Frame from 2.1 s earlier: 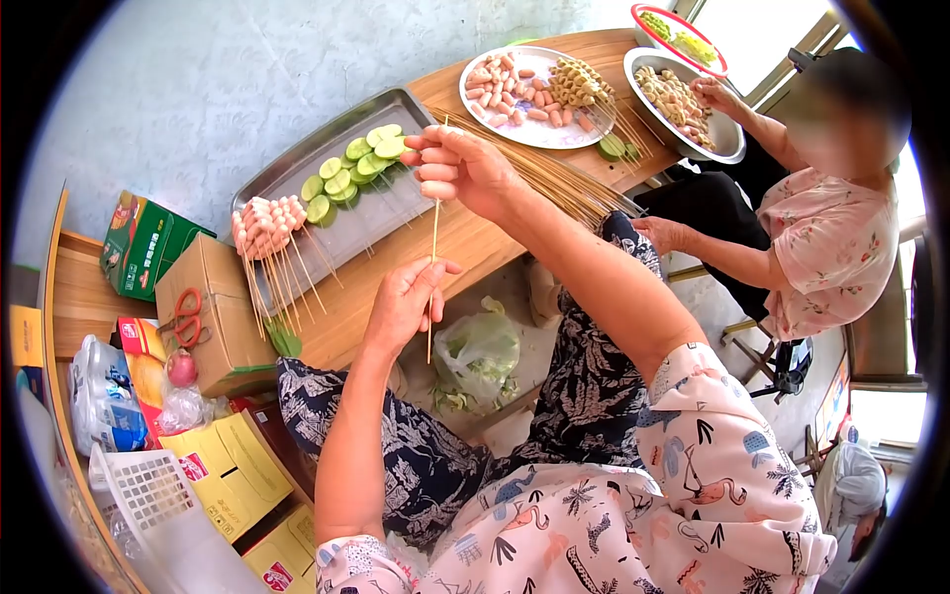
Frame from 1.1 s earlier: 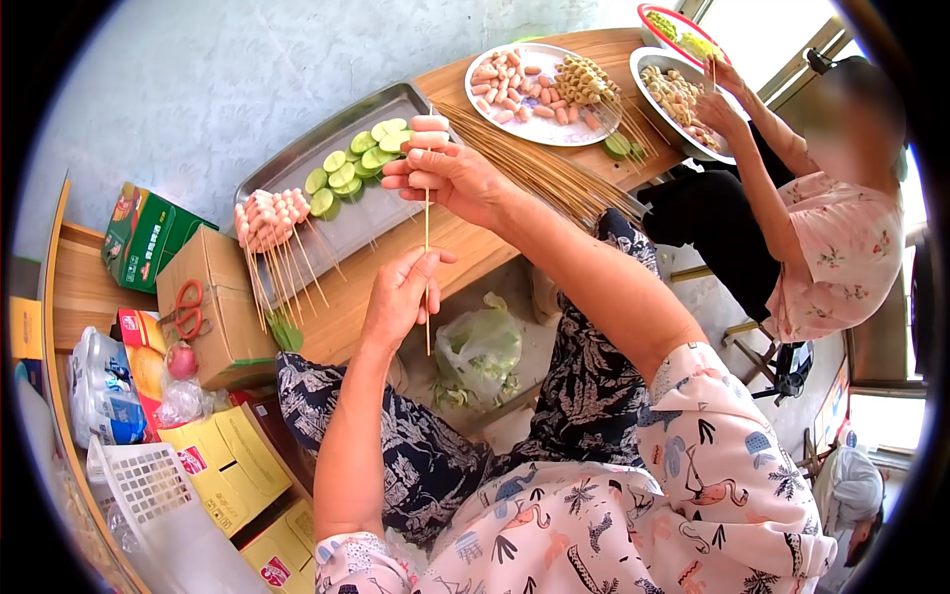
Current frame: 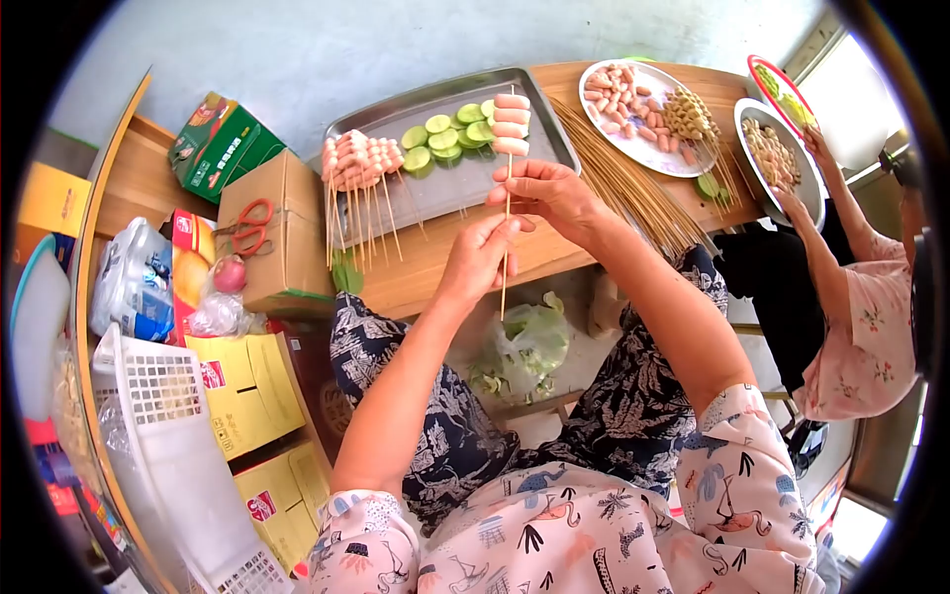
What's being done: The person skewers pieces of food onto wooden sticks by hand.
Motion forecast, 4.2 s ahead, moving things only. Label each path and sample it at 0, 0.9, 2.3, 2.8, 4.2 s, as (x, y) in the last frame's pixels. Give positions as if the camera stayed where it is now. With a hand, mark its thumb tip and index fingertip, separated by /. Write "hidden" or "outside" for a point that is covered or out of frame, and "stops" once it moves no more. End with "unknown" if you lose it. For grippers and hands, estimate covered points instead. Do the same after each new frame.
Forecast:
wooden skewer loaded with four mini sausages: (509, 151) (338, 150) hidden hidden hidden
left hand: (515, 220)/(530, 231) (342, 191)/(357, 189) (503, 161)/(508, 157) (510, 165)/(518, 161) (447, 141)/(482, 141)
right hand: (510, 177)/(498, 178) (533, 167)/(518, 172) (665, 219)/(667, 217) (660, 203)/(662, 204) (598, 110)/(597, 94)

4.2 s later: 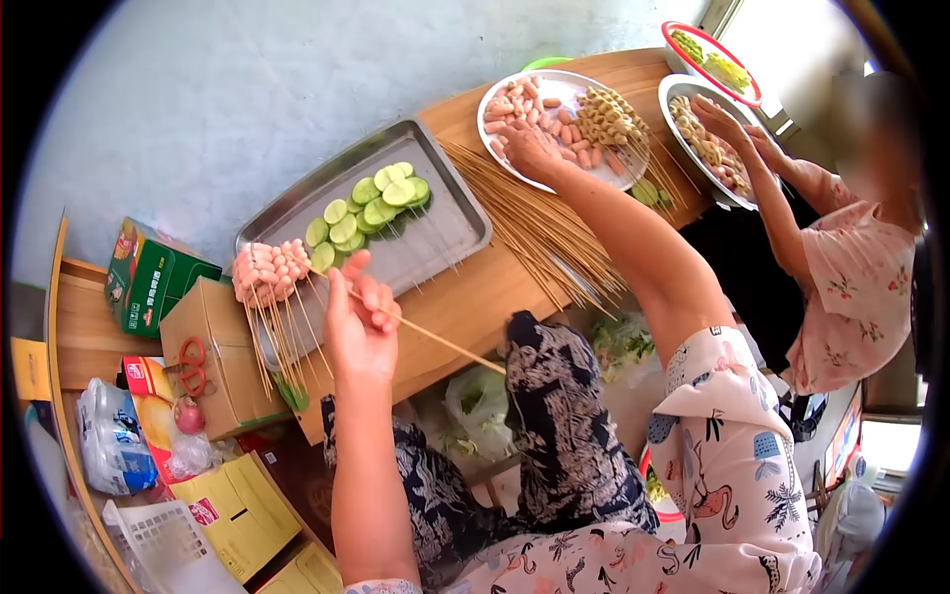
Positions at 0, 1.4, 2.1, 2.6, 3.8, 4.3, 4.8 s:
thin wooden skewer: (405, 322) (390, 339) (422, 356) (431, 360) (432, 364) (435, 360) (437, 356)
pink mini sausage: hidden (440, 171) (449, 170) (443, 175) (425, 186) stops
left hand: (329, 268)/(366, 256) (370, 290)/(393, 273) (419, 321)/(439, 324) (430, 321)/(449, 324) (430, 323)/(450, 324) (432, 320)/(452, 321) (434, 314)/(452, 314)
right hand: (502, 148)/(498, 129) (452, 160)/(435, 152) (468, 162)/(451, 165) (463, 163)/(446, 161) (447, 170)/(424, 173) stops

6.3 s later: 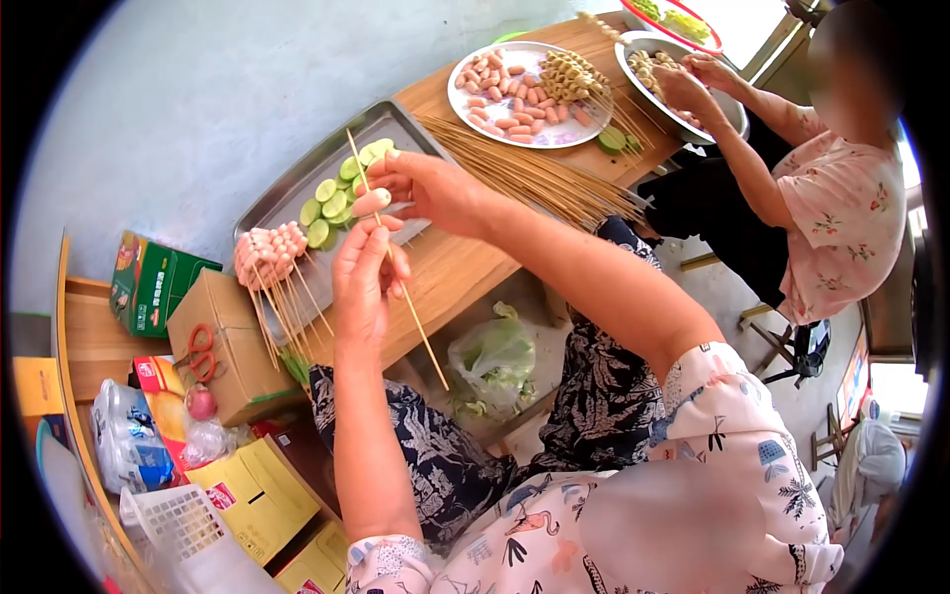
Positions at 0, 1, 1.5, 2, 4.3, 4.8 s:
thin wooden skewer: (392, 258) (410, 254) (409, 265) (413, 278) stops
pink mini sausage: (371, 202) (395, 203) (396, 208) (407, 218) stops
pink mini sausage: hidden hidden (436, 96) (430, 127) (409, 133) (403, 141)
left hand: (379, 226)/(397, 228) (404, 228)/(422, 231) (400, 233)/(419, 236) (412, 246)/(430, 253) stops
right hand: (390, 156)/(371, 177) (511, 136)/(517, 108) (441, 99)/(438, 90) (441, 125)/(436, 126) (429, 123)/(406, 113) (423, 127)/(399, 125)

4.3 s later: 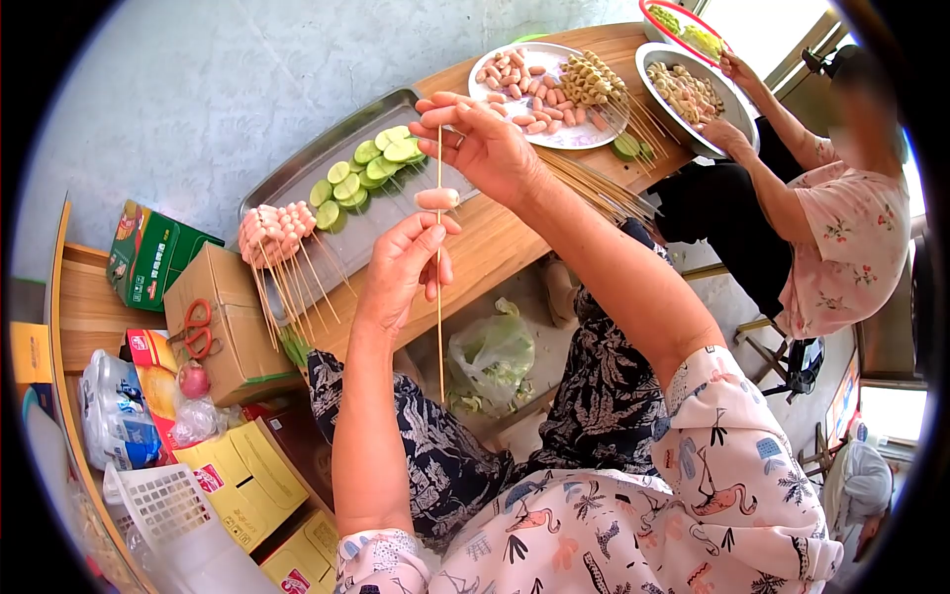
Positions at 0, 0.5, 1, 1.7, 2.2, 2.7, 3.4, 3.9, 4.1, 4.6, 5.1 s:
thin wooden skewer: (439, 263) (436, 263) (431, 259) (426, 253) (423, 247) (421, 242) (430, 239) (430, 243) (434, 252) (440, 256) (446, 260)
pink mini sausage: (436, 199) (432, 198) (426, 196) (419, 194) (413, 191) (411, 187) (423, 190) (423, 191) (429, 195) (440, 200) (450, 205)
pink mini sausage: (439, 116) (433, 124) (436, 121) (418, 157) (414, 169) (412, 167) (426, 170) (425, 171) (434, 175) (446, 180) (458, 185)
pink mini sausage: hidden hidden hidden hidden hidden hidden hidden (525, 110) (498, 90) (475, 119) (463, 114)
right hand: (461, 108)/(437, 97) (454, 112)/(429, 108) (460, 109)/(422, 118) (438, 141)/(406, 157) (434, 150)/(402, 166) (478, 140)/(471, 143) (534, 133)/(525, 125) (520, 104)/(522, 107) (508, 86)/(500, 85) (497, 107)/(474, 109) (485, 104)/(458, 118)

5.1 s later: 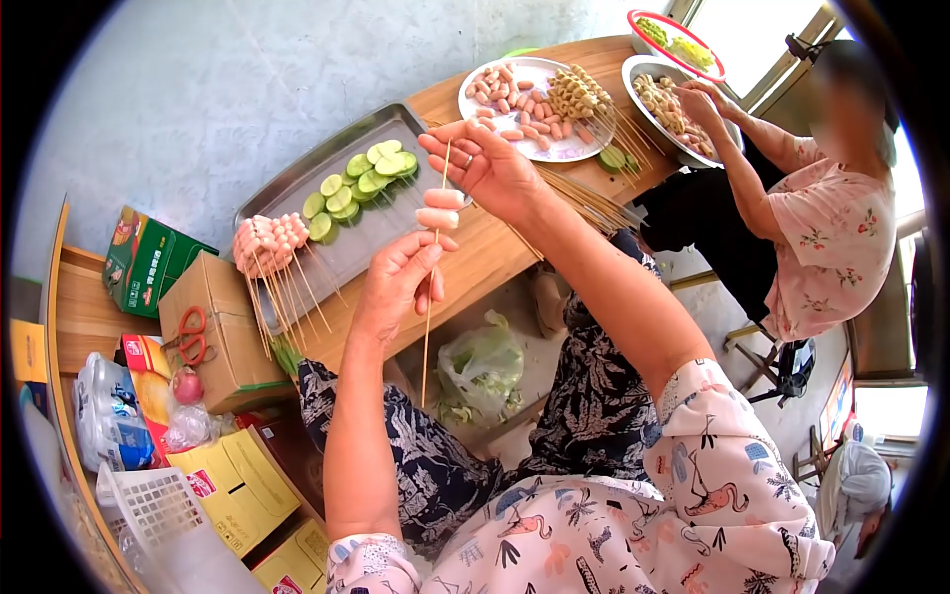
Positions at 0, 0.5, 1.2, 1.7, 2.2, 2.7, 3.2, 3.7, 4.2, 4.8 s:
pink mini sausage: (436, 218) (435, 218) hidden hidden hidden (429, 221) (419, 220) (415, 217) stops
pink mini sausage: (444, 199) (441, 198) hidden hidden hidden (434, 202) (423, 201) (419, 196) stops
pink mini sausage: (450, 131) (445, 132) (444, 132) (446, 132) (438, 138) (436, 146) (422, 167) (418, 174) stops
right hand: (471, 120)/(445, 134) (471, 122)/(444, 131) (465, 123)/(437, 124) (463, 122)/(438, 125) (462, 123)/(432, 138) (456, 128)/(427, 137) (441, 149)/(411, 167) (436, 154)/(407, 163) (432, 162)/(400, 170) (420, 182)/(398, 172)

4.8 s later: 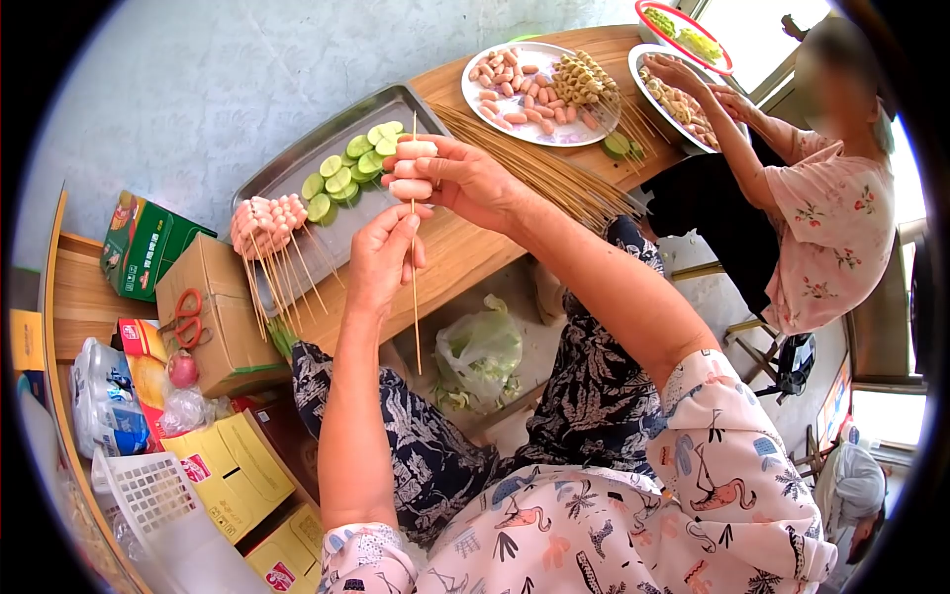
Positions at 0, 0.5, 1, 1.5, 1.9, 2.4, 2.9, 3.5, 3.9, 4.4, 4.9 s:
pink mini sausage: (410, 189) (409, 192) (403, 189) (411, 189) (416, 189) (410, 188) (422, 199) (432, 196) (432, 196) (429, 195) hidden
pink mini sausage: (414, 169) (414, 173) (404, 169) (413, 171) (419, 171) (412, 169) (428, 180) (437, 178) (438, 178) (436, 177) hidden
pink mini sausage: (416, 150) (415, 153) (405, 150) (414, 153) (420, 153) (414, 151) (431, 159) (441, 158) (442, 159) (439, 158) hidden
pink mini sausage: hidden hidden hidden hidden hidden (489, 94) (459, 115) (446, 111) (444, 113) (440, 114) (437, 119)
left hand: (412, 215)/(429, 216) (413, 219)/(429, 218) (408, 214)/(419, 212) (415, 215)/(430, 216) (421, 213)/(436, 217) (416, 211)/(429, 211) (421, 226)/(440, 232) (430, 221)/(447, 226) stops
right hand: (420, 158)/(398, 149) (420, 162)/(399, 155) (462, 120)/(453, 123) (505, 135)/(509, 125) (494, 118)/(503, 118) (490, 89)/(490, 86) (469, 110)/(457, 116) (463, 103)/(445, 113) (468, 100)/(442, 116) (463, 103)/(437, 115) (460, 101)/(435, 110)

